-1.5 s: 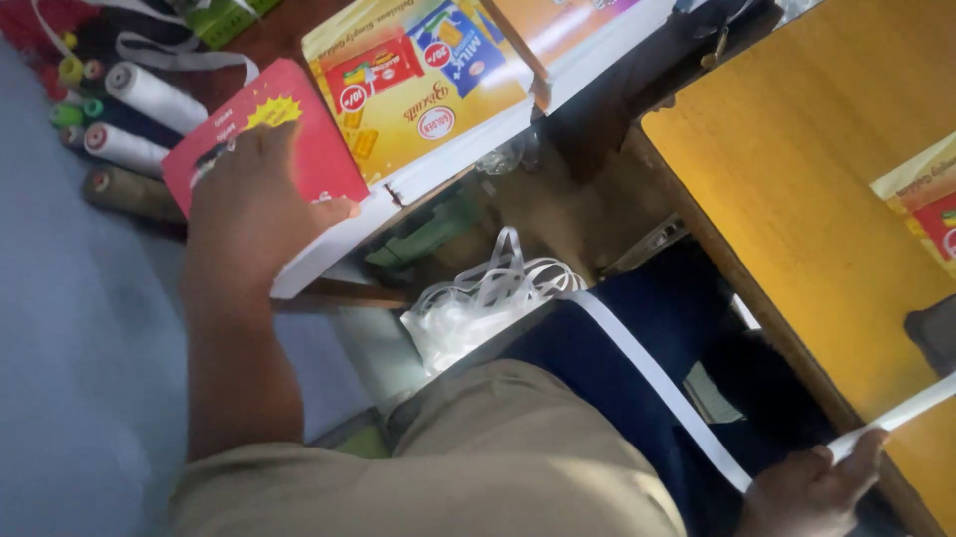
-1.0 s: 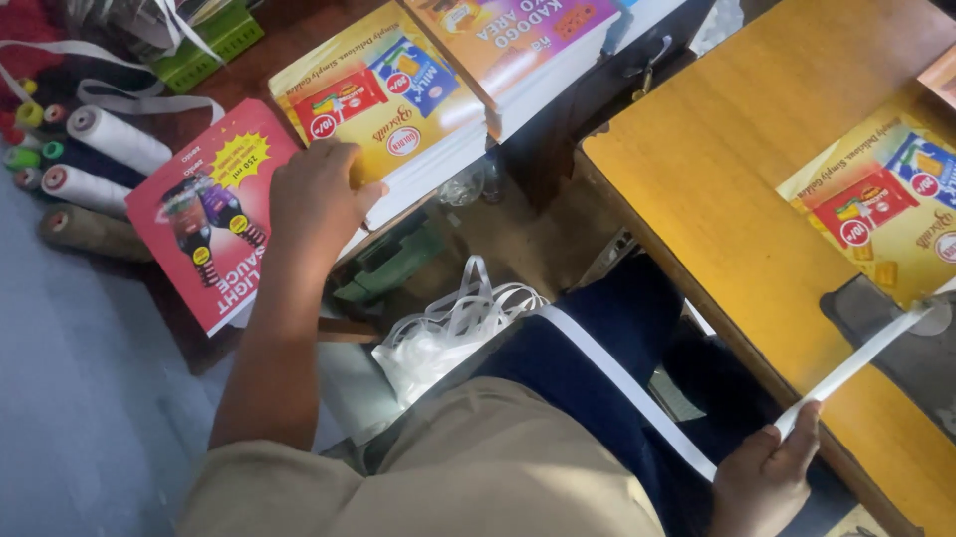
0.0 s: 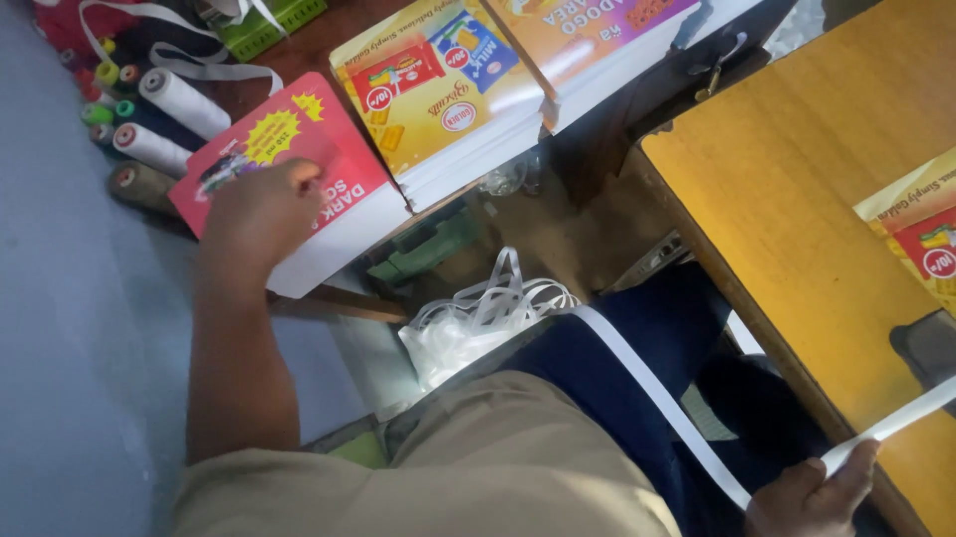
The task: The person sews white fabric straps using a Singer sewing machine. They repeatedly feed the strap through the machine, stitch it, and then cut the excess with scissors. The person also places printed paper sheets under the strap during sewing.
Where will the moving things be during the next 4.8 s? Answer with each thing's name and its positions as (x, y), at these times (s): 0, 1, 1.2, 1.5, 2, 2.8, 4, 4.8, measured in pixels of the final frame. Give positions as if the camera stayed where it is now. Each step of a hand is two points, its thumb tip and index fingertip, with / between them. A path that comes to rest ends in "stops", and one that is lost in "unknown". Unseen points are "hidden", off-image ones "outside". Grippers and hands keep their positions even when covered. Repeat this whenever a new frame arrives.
pink soy sauce printed sheet: (278, 170) (829, 287) (873, 303) (857, 315) (839, 330) (843, 327) (830, 318) (872, 303)
long white fabric strap: (839, 455) (853, 433) (850, 435) (853, 445) (852, 454) (876, 432) (869, 426) (899, 414)
left hand: (311, 182)/(305, 188) (916, 374)/(916, 344) (784, 406)/(896, 360) (791, 393)/(864, 392) (816, 434)/(859, 400) (913, 394)/outside (881, 420)/(928, 393) (930, 409)/outside
right hand: (824, 464)/(871, 440) (815, 451)/(870, 432) (816, 454)/(869, 436) (829, 459)/(877, 441) (857, 475)/(877, 447) (815, 461)/(860, 441) (826, 451)/(863, 429) (850, 435)/(902, 416)

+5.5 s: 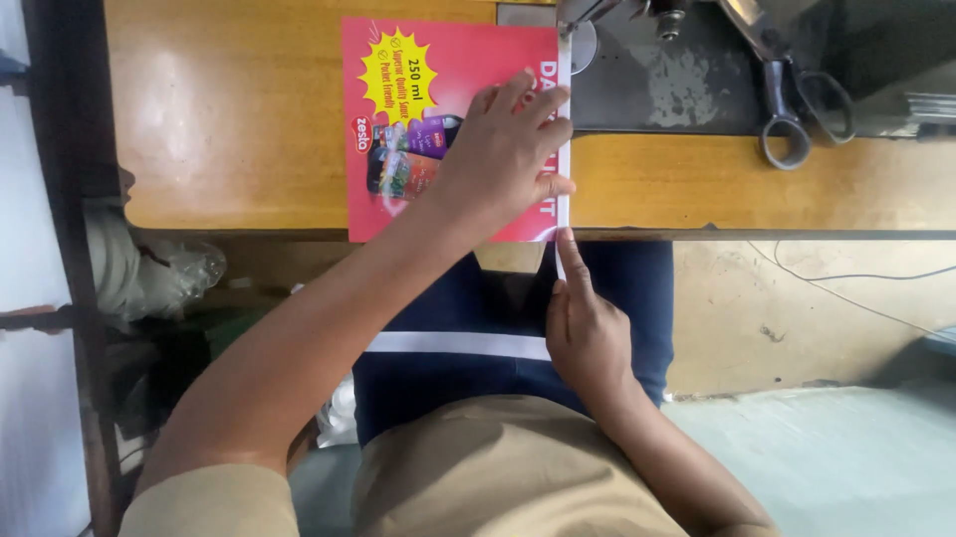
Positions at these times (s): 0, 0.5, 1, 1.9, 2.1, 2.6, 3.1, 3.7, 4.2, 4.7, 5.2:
pink soy sauce printed sheet: (454, 131) (456, 111) (458, 63) outside outside outside outside outside outside stops
long white fabric strap: (563, 221) (564, 194) (566, 174) (566, 141) (567, 129) (562, 101) (577, 170) (567, 186) (568, 204) (569, 189) (571, 174)
left hand: (570, 185)/(560, 130) (577, 207)/(566, 144) (570, 180)/(568, 142) (561, 125)/(566, 111) (557, 119)/(567, 97) (558, 88)/(564, 68) (550, 98)/(573, 91) (585, 141)/(568, 99) (595, 216)/(572, 165) (591, 204)/(572, 154) (588, 176)/(573, 126)
right hand: (564, 289)/(567, 235) (566, 278)/(564, 217) (571, 240)/(568, 184) (579, 158)/(568, 126) (578, 144)/(568, 114) (570, 118)/(563, 87) (586, 200)/(587, 147) (573, 262)/(570, 199) (573, 284)/(572, 232) (572, 280)/(570, 223) (571, 264)/(574, 201)

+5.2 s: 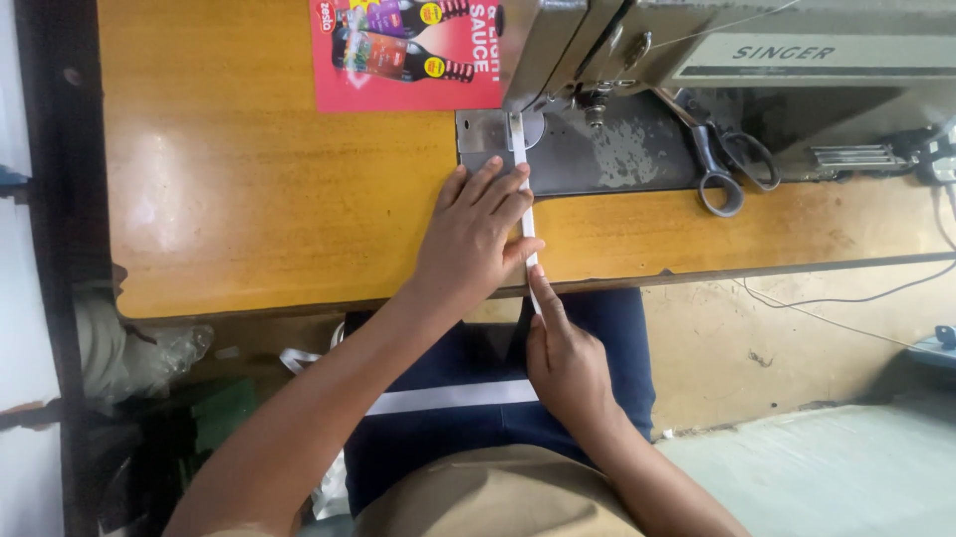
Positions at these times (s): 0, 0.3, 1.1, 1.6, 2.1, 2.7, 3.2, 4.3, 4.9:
long white fabric strap: (530, 239) (531, 243) (533, 271) (538, 269) (537, 263) (541, 270) (545, 271) (537, 282) (533, 267)
metal scissors with dark handles: (710, 142) (710, 142) (710, 142) (707, 133) (741, 141) (737, 148) stops
left hand: (546, 238)/(528, 196) (548, 246)/(531, 202) (553, 288)/(533, 254) (560, 292)/(534, 253) (562, 293)/(538, 255) (552, 293)/(539, 262) (556, 289)/(543, 262) (535, 278)/(539, 254) (531, 253)/(530, 234)
right hand: (539, 320)/(534, 264) (538, 331)/(533, 275) (542, 345)/(536, 306) (714, 183)/(734, 150) (734, 182)/(763, 153) outside outside (523, 319)/(539, 262) (536, 339)/(533, 279)

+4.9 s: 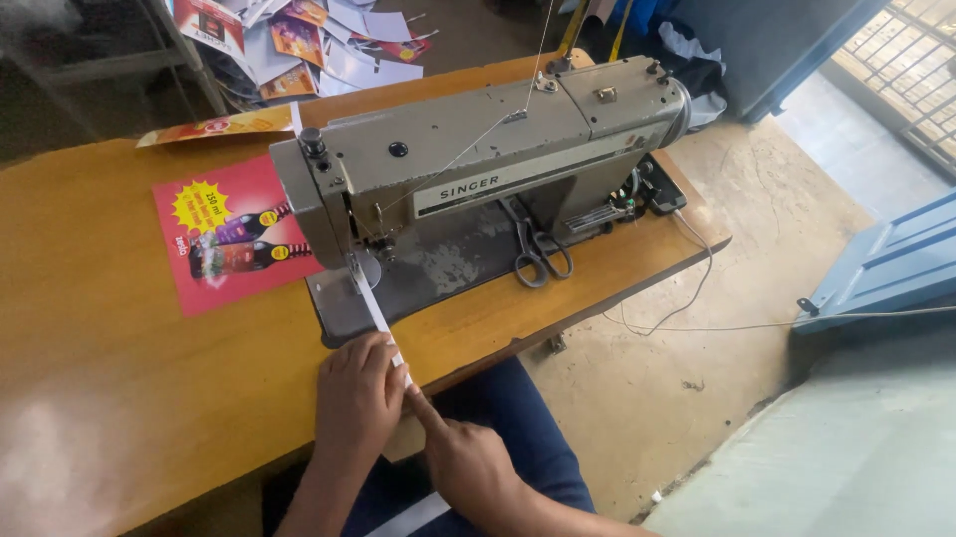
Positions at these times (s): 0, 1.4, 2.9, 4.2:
left hand: (401, 367)/(395, 352) (419, 373)/(392, 353) (411, 375)/(396, 365) (383, 362)/(390, 350)
right hand: (430, 438)/(409, 387) (437, 438)/(414, 394) (430, 441)/(407, 398) (419, 413)/(400, 370)

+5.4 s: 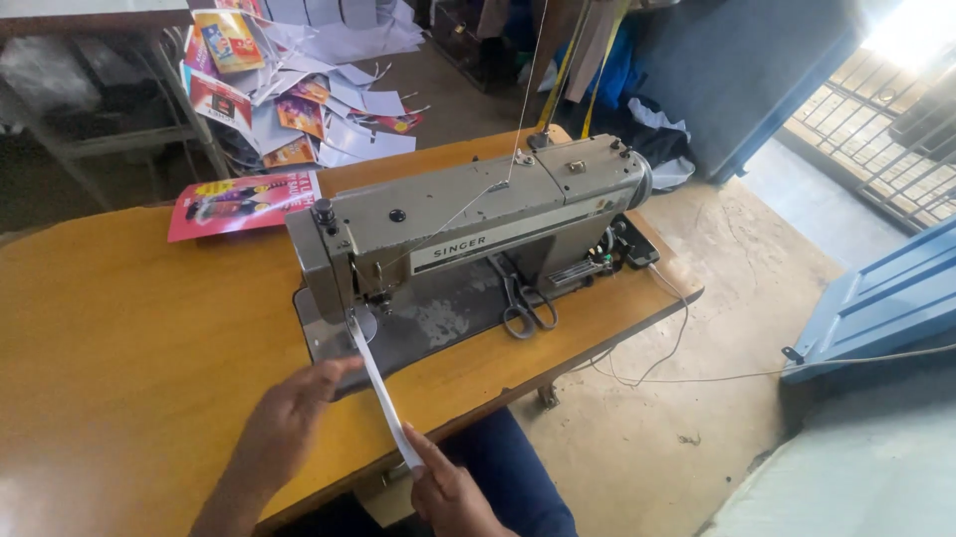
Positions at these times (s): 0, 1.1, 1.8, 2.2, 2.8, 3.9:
left hand: (334, 369)/(363, 364) (107, 352)/(180, 348) (177, 363)/(232, 349) (29, 344)/(128, 317) (89, 360)/(128, 356) (146, 369)/(171, 372)

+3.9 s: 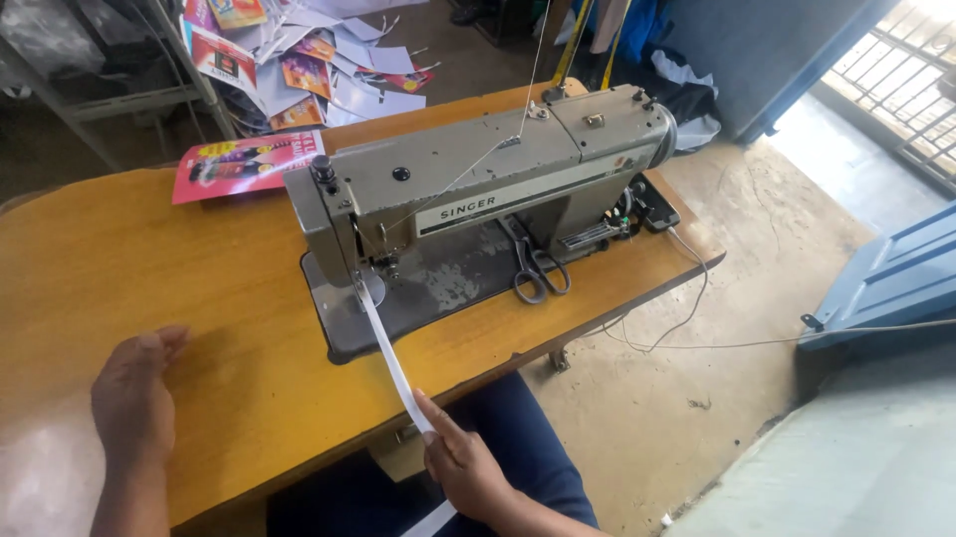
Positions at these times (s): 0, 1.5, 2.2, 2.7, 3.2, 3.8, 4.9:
long white fabric strap: (418, 416) (417, 418) (421, 419) (406, 406) (403, 398) (400, 392) (396, 376)
left hand: (154, 330)/(180, 333) (248, 344)/(272, 347) (154, 335)/(189, 326) (401, 350)/(371, 308) (404, 355)/(377, 323) (420, 394)/(392, 363) (413, 381)/(394, 354)
right hand: (429, 436)/(416, 391) (428, 440)/(419, 394) (430, 442)/(421, 394) (425, 446)/(411, 399) (431, 449)/(408, 403) (437, 458)/(411, 412) (429, 444)/(408, 397)

